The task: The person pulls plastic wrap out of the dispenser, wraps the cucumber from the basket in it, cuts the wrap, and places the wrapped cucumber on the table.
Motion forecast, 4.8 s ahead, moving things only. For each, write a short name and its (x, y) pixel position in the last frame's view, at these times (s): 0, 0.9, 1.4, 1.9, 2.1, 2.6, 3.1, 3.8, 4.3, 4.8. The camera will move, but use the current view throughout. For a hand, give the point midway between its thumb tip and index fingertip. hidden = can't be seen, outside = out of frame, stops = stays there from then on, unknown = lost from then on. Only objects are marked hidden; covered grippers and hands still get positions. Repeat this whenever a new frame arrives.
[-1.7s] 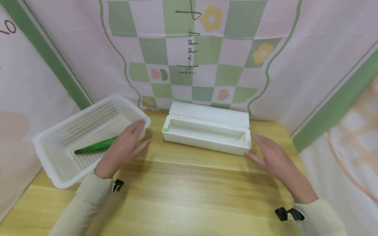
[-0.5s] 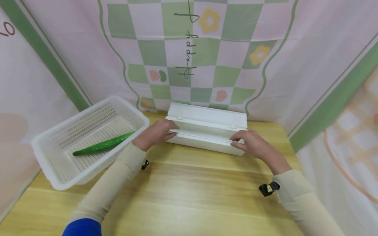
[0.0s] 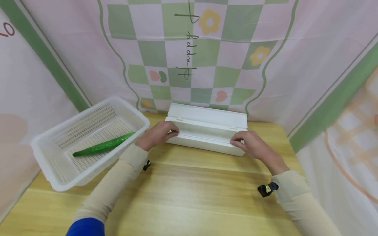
left hand: (186, 135) (189, 134) (187, 132) (188, 128) (188, 127) (188, 129) (187, 126) (186, 124) (185, 123) (182, 121)
right hand: (239, 144) (240, 136) (240, 134) (240, 133) (238, 135) (240, 136) (242, 136) (242, 134) (245, 136) (249, 134)

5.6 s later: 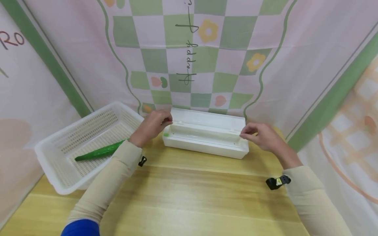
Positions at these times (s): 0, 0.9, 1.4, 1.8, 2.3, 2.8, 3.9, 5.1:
clear plastic wrap sheet: (206, 132) (207, 130) (207, 130) (208, 130) (210, 129) (211, 127) (213, 126) (203, 169)
left hand: (180, 124) (178, 121) (176, 120) (176, 120) (177, 117) (176, 113) (173, 119) (162, 186)
right hand: (249, 137) (255, 130) (259, 128) (261, 128) (266, 124) (271, 121) (283, 120) (261, 195)

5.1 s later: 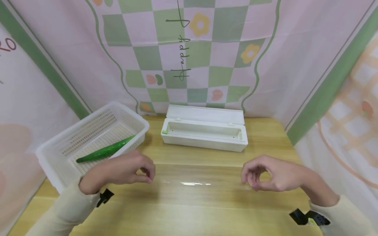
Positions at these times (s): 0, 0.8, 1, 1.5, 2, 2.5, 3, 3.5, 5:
clear plastic wrap sheet: (201, 164) (200, 166) (200, 167) (200, 168) (201, 170) stops
left hand: (160, 183) (169, 189) (169, 189) (168, 190) (164, 194) (163, 187) (155, 153) (135, 134) (120, 149)
right hand: (258, 187) (238, 196) (237, 196) (240, 199) (248, 206) (248, 168) (252, 145) (253, 144) (251, 141)

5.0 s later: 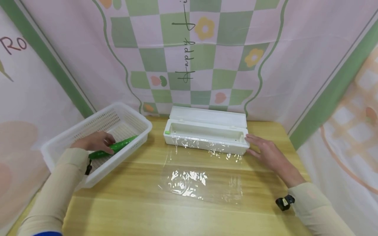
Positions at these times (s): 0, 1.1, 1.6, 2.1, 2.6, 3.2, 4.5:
green cucumber: (111, 149) (110, 142) (105, 133) (109, 126) (125, 129) (154, 143) (199, 167)
left hand: (123, 149) (118, 146) (112, 136) (115, 130) (132, 133) (160, 146) (204, 170)

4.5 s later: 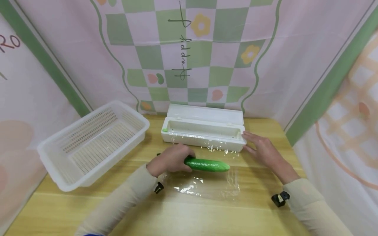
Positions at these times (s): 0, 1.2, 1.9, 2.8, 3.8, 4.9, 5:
green cucumber: (196, 164) (201, 178) (201, 180) stops
left hand: (201, 167) (207, 180) (207, 183) (206, 184) (197, 179) (170, 187) (171, 187)
right hand: (251, 141) (250, 140) (250, 140) (250, 140) (246, 151) (247, 205) (246, 206)

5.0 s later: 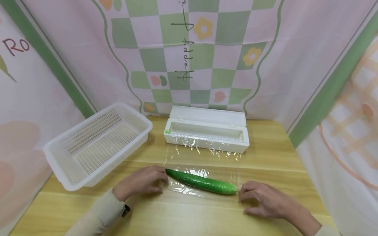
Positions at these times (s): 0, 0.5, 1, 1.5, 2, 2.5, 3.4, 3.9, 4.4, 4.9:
left hand: (173, 188) (174, 187) (173, 181) (174, 176) (176, 172) (181, 169) (187, 172) (186, 181) (184, 178) (185, 177)
right hand: (249, 207) (247, 205) (246, 200) (248, 194) (247, 192) (247, 191) (246, 190) (245, 185) (241, 182) (239, 179)

